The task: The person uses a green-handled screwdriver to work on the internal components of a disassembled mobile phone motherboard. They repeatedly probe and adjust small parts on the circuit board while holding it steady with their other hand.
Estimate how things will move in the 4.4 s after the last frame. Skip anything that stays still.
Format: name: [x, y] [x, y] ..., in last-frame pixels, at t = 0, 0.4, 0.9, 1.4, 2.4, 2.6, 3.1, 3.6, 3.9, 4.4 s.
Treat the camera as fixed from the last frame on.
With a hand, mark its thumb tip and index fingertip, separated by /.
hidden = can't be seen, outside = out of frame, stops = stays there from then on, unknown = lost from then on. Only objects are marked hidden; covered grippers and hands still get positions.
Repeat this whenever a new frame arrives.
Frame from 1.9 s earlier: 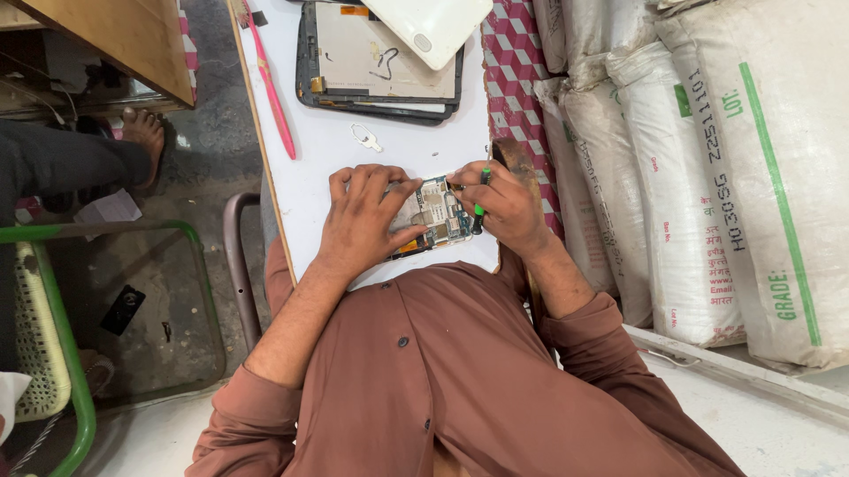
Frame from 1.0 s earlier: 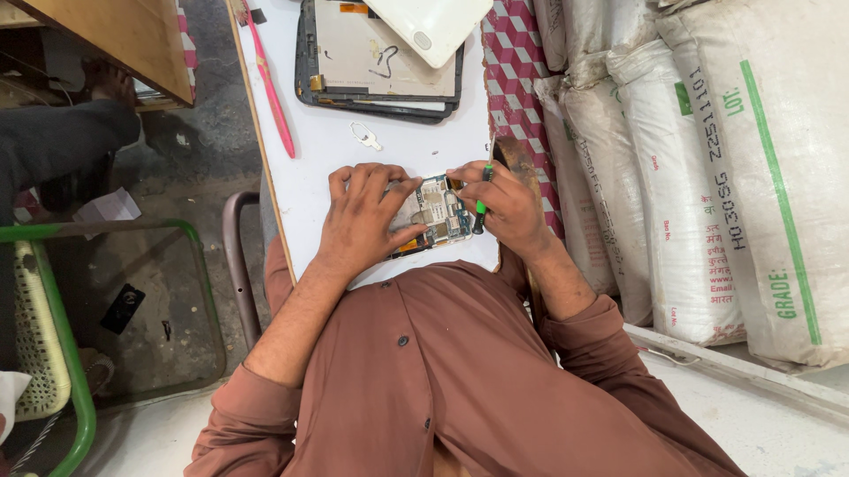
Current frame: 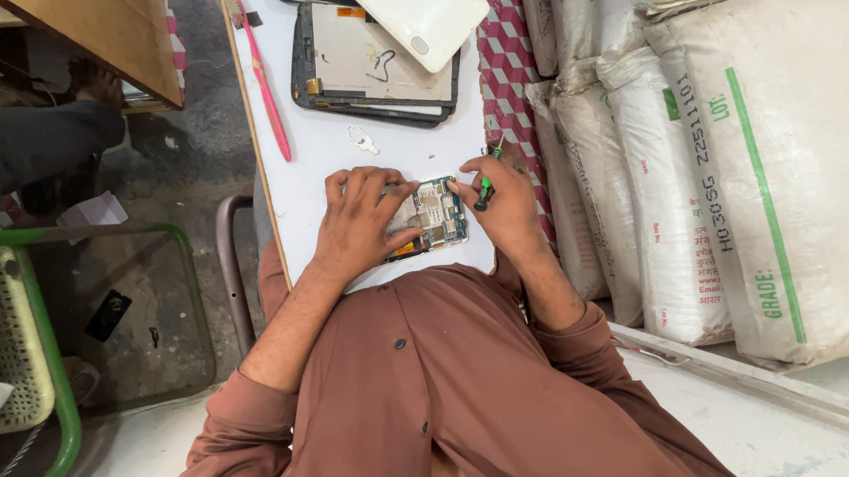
green-handled screwdriver: [491, 172] [493, 170] [495, 175] [488, 180] [486, 189] [481, 190] [479, 191] [487, 191] stops
right hand: [453, 185]/[465, 168] [453, 187]/[468, 172] [457, 188]/[463, 173] [457, 197]/[460, 191] [456, 199]/[464, 197] [461, 202]/[459, 196] [461, 204]/[456, 197] [461, 206]/[464, 200] [458, 207]/[467, 203] [454, 203]/[466, 202]

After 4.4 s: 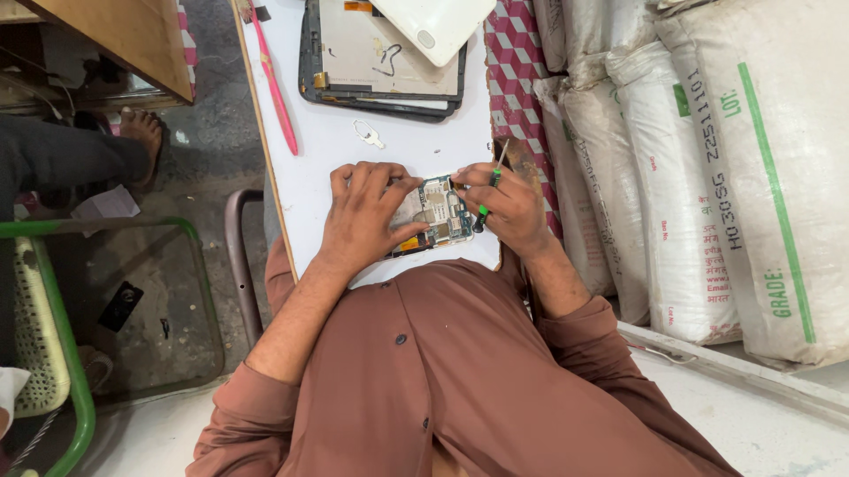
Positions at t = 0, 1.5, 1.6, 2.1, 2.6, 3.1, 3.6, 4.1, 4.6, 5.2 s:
green-handled screwdriver: [492, 187] [502, 185] [511, 184] [514, 208] [499, 208] [498, 210] [498, 208] [500, 207] stops
left hand: [423, 230]/[416, 182] [423, 230]/[415, 182] [422, 230]/[415, 182] [424, 229]/[418, 182] [424, 229]/[417, 182] [423, 230]/[416, 182] [424, 230]/[416, 183] [422, 230]/[420, 178] [425, 224]/[441, 188] [444, 223]/[445, 185]
right hand: [458, 199]/[470, 198] [466, 193]/[470, 181] [484, 191]/[482, 171] [492, 195]/[487, 191] [479, 196]/[478, 196] [480, 199]/[478, 200] [479, 196]/[475, 198] [481, 194]/[477, 197] stops

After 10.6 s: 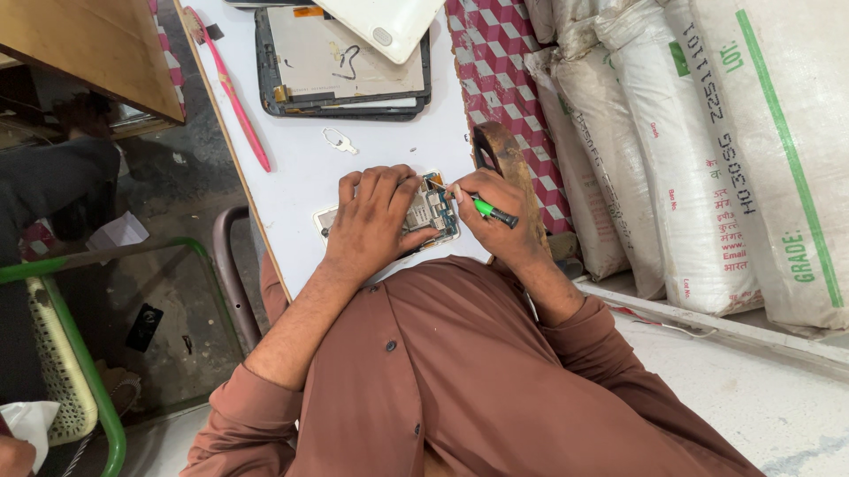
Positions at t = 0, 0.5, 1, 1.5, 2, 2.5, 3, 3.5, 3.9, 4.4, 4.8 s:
green-handled screwdriver: [476, 203] [475, 204] [479, 203] [477, 183] [468, 174] [466, 165] [464, 163] [471, 170] [474, 181] [465, 184] [458, 185]
left hand: [438, 235]/[416, 178] [437, 235]/[415, 178] [437, 235]/[415, 178] [437, 236]/[415, 179] [435, 238]/[415, 179] [434, 237]/[413, 180] [434, 238]/[413, 178] [434, 238]/[413, 180] [434, 238]/[412, 179] [409, 209]/[398, 178] [400, 218]/[393, 187]
right hand: [456, 193]/[451, 190] [456, 194]/[452, 191] [458, 192]/[453, 191] [444, 197]/[446, 181] [436, 194]/[441, 184] [433, 187]/[440, 174] [433, 181]/[442, 176] [437, 184]/[442, 176] [447, 194]/[440, 175] [443, 192]/[435, 178] [443, 196]/[436, 180]

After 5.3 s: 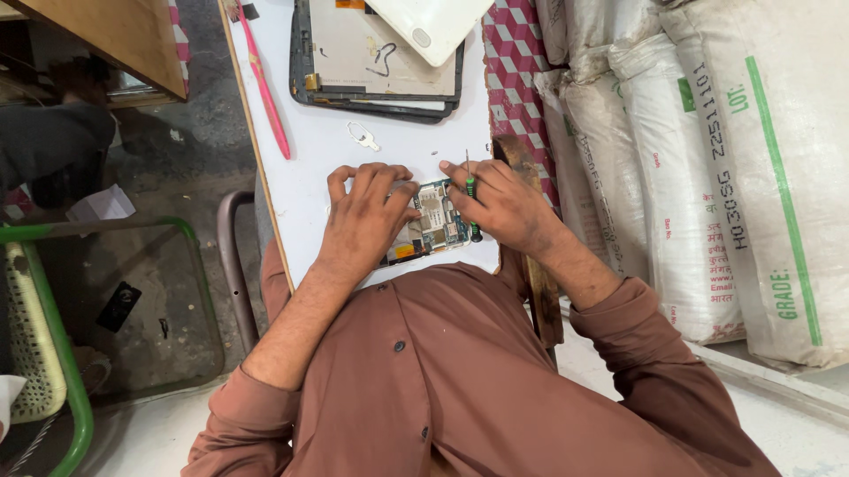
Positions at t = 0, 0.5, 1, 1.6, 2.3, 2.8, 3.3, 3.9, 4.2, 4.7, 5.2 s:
green-handled screwdriver: [471, 196] [490, 189] [479, 188] [496, 179] [534, 228] [515, 208] [505, 199] stops
left hand: [416, 218]/[413, 189] [416, 218]/[413, 187] [417, 216]/[415, 188] [419, 216]/[416, 187] [463, 251]/[460, 225] [444, 237]/[437, 211] [432, 227]/[423, 201] stops
right hand: [464, 204]/[455, 191] [461, 200]/[456, 185] [473, 197]/[458, 187] [463, 191]/[470, 177] [500, 232]/[508, 215] [484, 214]/[486, 197] [473, 206]/[473, 192] stops

